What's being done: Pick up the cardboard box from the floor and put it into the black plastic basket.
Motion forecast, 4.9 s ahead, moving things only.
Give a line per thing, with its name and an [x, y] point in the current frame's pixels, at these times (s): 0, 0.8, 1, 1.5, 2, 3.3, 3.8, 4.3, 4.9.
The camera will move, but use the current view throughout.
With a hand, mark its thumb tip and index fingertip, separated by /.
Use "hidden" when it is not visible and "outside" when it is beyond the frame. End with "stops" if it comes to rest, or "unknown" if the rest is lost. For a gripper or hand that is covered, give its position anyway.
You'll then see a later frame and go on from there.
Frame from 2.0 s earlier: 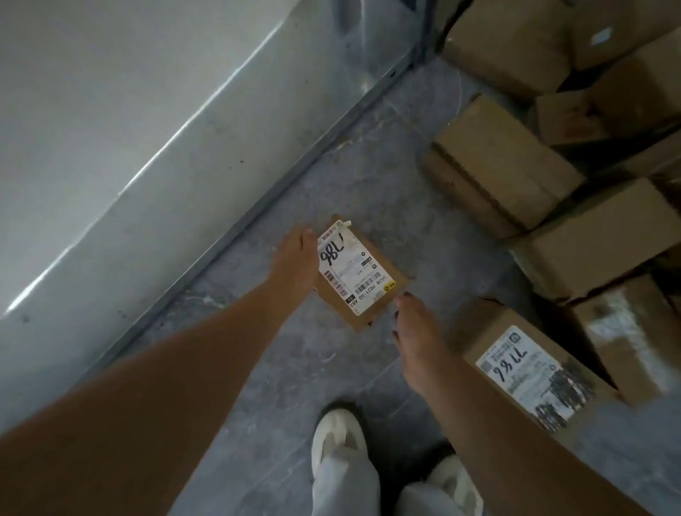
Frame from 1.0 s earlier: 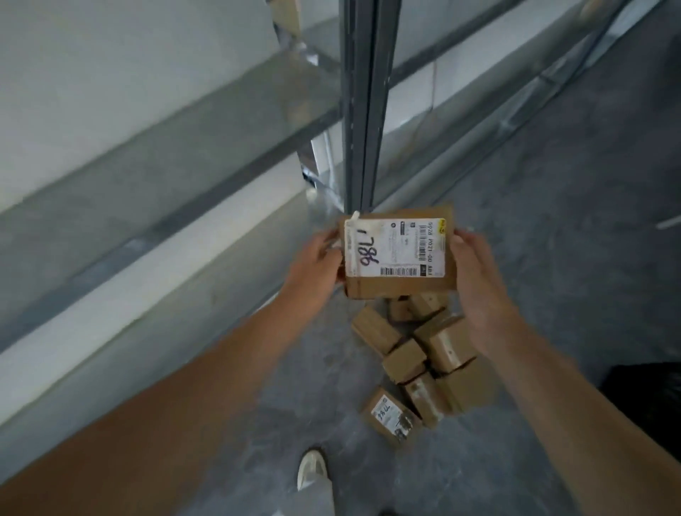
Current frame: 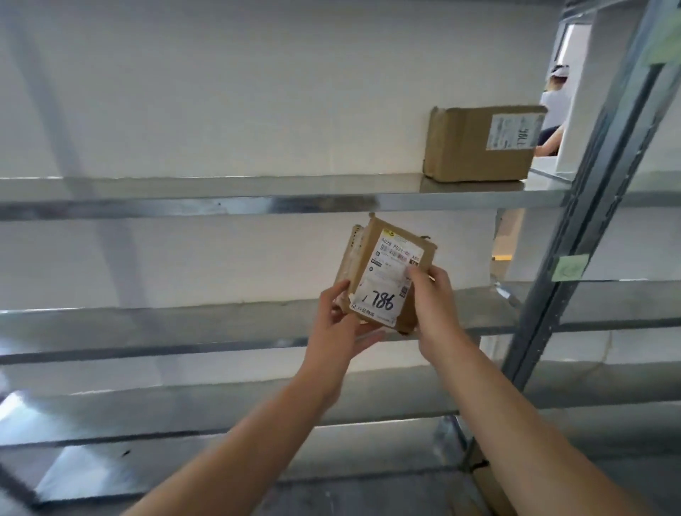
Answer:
small cardboard box marked 786: [385, 276] outside outside outside outside outside outside outside outside
left hand: [361, 314]/[355, 286] outside outside outside outside outside outside outside outside
right hand: [414, 265]/[415, 264] outside outside outside outside outside outside outside outside

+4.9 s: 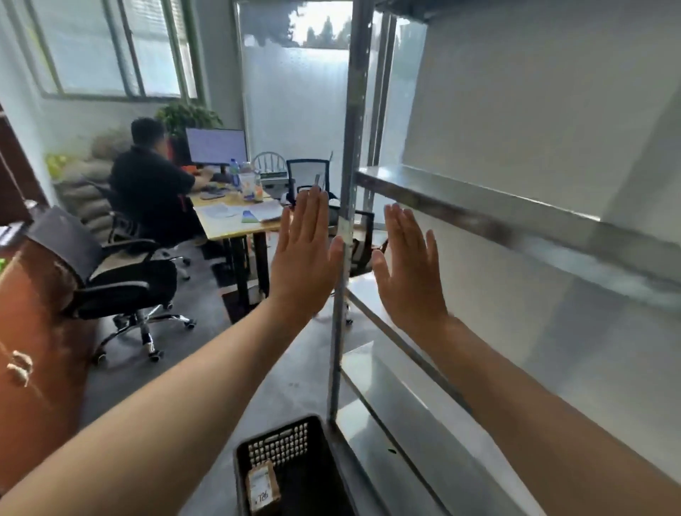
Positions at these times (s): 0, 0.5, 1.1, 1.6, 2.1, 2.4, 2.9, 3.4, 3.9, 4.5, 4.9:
left hand: [336, 237]/[318, 196] outside unknown
right hand: [380, 250]/[391, 208] outside unknown

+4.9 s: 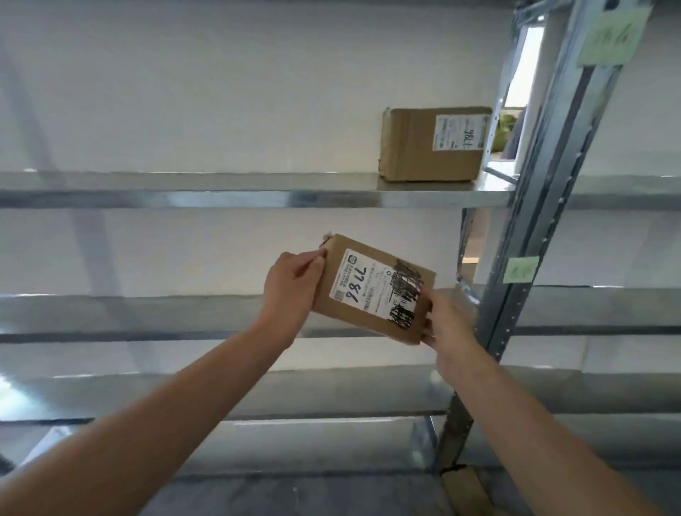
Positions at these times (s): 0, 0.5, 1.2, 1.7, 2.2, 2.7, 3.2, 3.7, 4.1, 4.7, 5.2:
cardboard box with scribbled 7786 label: [373, 288] [101, 301] outside outside outside outside outside outside outside outside outside
left hand: [315, 255]/[330, 249] [51, 325]/[26, 304] outside outside outside outside outside outside outside outside outside
right hand: [425, 292]/[410, 298] [139, 254]/[131, 244] outside outside outside outside outside outside outside outside outside

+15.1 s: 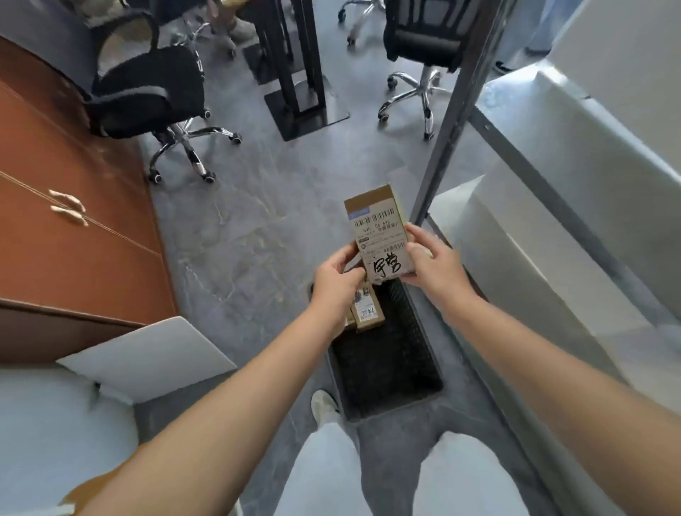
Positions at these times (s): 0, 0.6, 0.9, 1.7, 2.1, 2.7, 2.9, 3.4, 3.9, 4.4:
cardboard box with handwritten Chinese characters: [380, 235] [389, 290] [389, 295] [382, 291] [382, 291] [379, 294] [379, 295] [379, 286] [379, 286] hidden
left hand: [364, 276]/[361, 244] [378, 331]/[385, 316] [381, 308]/[385, 305] [377, 305]/[378, 300] [379, 310]/[375, 307] [373, 318]/[376, 312] [368, 324]/[369, 308] [370, 317]/[368, 296] [390, 179]/[396, 144] outside
right hand: [409, 243]/[403, 221] [394, 325]/[399, 302] [394, 310]/[396, 296] [385, 317]/[385, 293] [384, 313]/[382, 302] [388, 325]/[387, 316] [383, 326]/[386, 321] [373, 310]/[373, 298] [397, 184]/[412, 137] outside

